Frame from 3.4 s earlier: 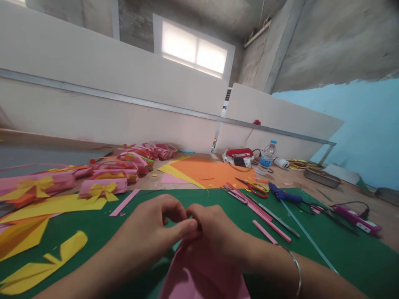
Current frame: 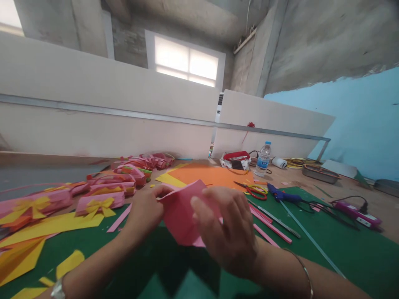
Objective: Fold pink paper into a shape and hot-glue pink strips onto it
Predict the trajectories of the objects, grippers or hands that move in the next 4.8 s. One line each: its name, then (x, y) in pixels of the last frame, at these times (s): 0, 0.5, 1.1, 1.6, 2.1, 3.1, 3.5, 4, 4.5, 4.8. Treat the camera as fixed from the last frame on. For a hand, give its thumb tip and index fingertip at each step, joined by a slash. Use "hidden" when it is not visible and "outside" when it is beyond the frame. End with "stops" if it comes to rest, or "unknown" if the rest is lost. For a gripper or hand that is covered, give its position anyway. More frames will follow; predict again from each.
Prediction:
folded pink paper: (186, 212) (210, 199) (193, 203) (191, 202) (192, 200) (184, 203) (185, 202) (185, 216) (186, 216) (188, 209)
left hand: (170, 202)/(177, 198) (193, 203)/(188, 203) (182, 219)/(183, 229) (181, 221)/(181, 231) (183, 220)/(182, 234) unknown
right hand: (199, 218)/(191, 205) (197, 218)/(196, 223) (197, 228)/(197, 230) (198, 226)/(197, 230) (200, 225)/(199, 230) (201, 214)/(200, 219) (192, 222)/(191, 226) (198, 215)/(195, 212) (199, 219)/(199, 222) (206, 234)/(204, 240)

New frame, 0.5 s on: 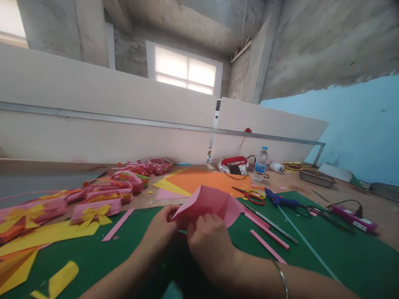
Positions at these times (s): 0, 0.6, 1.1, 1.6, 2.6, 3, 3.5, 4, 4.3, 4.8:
folded pink paper: (207, 205) (191, 210) (189, 209) (190, 207) (182, 210) (182, 209) (183, 224) (184, 223) (185, 216) (189, 218)
left hand: (190, 210)/(185, 210) (179, 227)/(180, 237) (178, 229)/(178, 240) (181, 227)/(179, 243) unknown
right hand: (194, 226)/(193, 230) (194, 236)/(194, 238) (196, 234)/(194, 238) (197, 232)/(197, 237) (198, 221)/(197, 227) (190, 230)/(188, 234) (196, 222)/(192, 219) (197, 226)/(197, 230) (203, 242)/(201, 248) (196, 242)/(201, 244)

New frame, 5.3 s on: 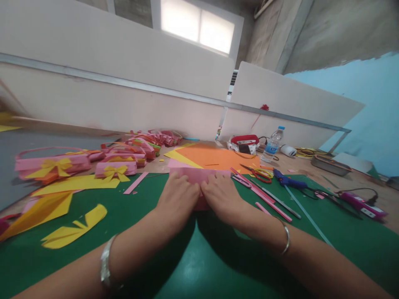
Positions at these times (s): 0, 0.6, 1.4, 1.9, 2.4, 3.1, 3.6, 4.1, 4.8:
folded pink paper: (199, 183) (197, 182) (199, 186) (199, 188) (200, 189) (201, 171) (210, 169) (206, 168) (210, 169)
left hand: (203, 198)/(204, 187) (192, 198)/(190, 201) (190, 195)/(191, 204) unknown
right hand: (208, 190)/(207, 195) (200, 204)/(201, 206) (211, 197)/(209, 196) unknown

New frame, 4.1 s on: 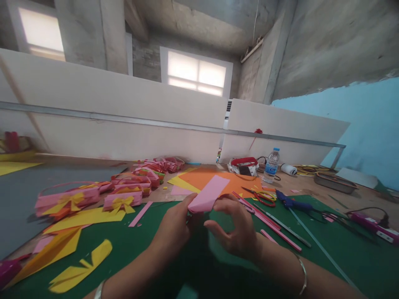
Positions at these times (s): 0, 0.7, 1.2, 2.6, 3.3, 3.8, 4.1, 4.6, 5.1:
folded pink paper: (208, 196) (212, 197) (218, 190) (223, 190) (222, 189) (221, 195) stops
left hand: (202, 211)/(204, 198) (208, 219)/(213, 206) (205, 213)/(206, 212) (207, 206)/(205, 208) (206, 212)/(207, 215) (204, 216)/(199, 219) (202, 216)/(202, 221) (209, 215)/(203, 220) (210, 218)/(205, 221)
right hand: (209, 223)/(211, 209) (206, 215)/(201, 216) (208, 210)/(205, 211) (207, 212)/(211, 212) (207, 210)/(211, 210) (204, 221)/(201, 219) (206, 213)/(204, 215) (207, 212)/(207, 213) (208, 213)/(207, 196)

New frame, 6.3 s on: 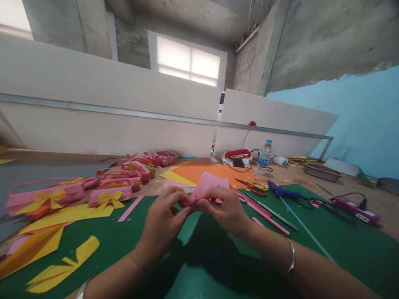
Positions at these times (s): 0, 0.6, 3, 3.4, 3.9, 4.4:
folded pink paper: (208, 187) (214, 186) (192, 172) (192, 174) stops
right hand: (198, 202)/(198, 205) (198, 199)/(203, 202) (209, 184)/(215, 181) (211, 184)/(214, 186) (208, 189)/(207, 190) (208, 193)/(209, 190)

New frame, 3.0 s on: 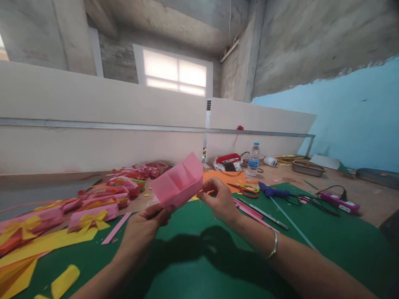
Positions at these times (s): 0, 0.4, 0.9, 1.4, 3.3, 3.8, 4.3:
folded pink paper: (179, 183) (179, 185) (178, 189) (178, 188) (180, 212) (183, 203) (179, 208)
right hand: (197, 193)/(203, 189) (199, 193)/(203, 195) (197, 198)/(196, 199) (197, 203)/(198, 199) (191, 203)/(195, 210) (190, 212)/(193, 211) (185, 214)/(189, 218)

